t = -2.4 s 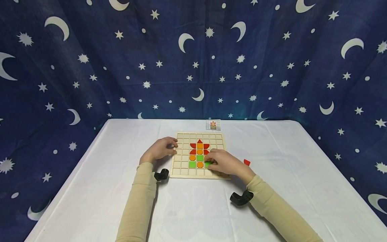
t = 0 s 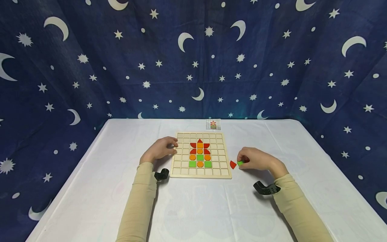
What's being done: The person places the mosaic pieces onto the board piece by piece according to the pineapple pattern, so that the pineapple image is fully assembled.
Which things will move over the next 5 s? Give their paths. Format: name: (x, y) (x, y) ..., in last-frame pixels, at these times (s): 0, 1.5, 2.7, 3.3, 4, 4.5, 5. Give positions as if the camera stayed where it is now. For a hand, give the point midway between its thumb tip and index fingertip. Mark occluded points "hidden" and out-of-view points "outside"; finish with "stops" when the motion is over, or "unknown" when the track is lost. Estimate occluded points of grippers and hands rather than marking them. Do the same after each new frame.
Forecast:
green square tile: (240, 163) (218, 161) (207, 168) (200, 171) stops
right hand: (242, 167) (220, 161) (207, 170) (202, 172) (203, 172) (229, 158) (235, 167)

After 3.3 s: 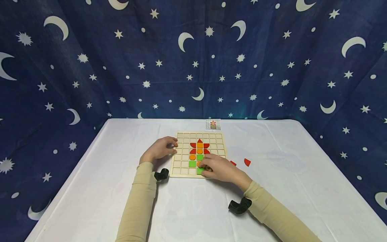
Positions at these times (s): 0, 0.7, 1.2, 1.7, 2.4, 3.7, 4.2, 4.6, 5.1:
red quarter-circle tile: (233, 163) (233, 163) (233, 163) (232, 164) (234, 161) (209, 171) stops
right hand: (202, 172) (203, 172) (229, 158) (235, 167) (236, 163) (211, 174) (209, 173) (207, 173) (234, 160)

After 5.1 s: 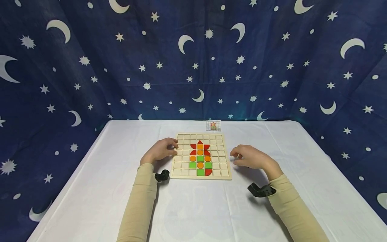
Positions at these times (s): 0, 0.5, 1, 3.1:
red quarter-circle tile: (246, 162) (244, 160) (239, 159) (193, 171)
right hand: (234, 161) (247, 164) (241, 161) (194, 174)

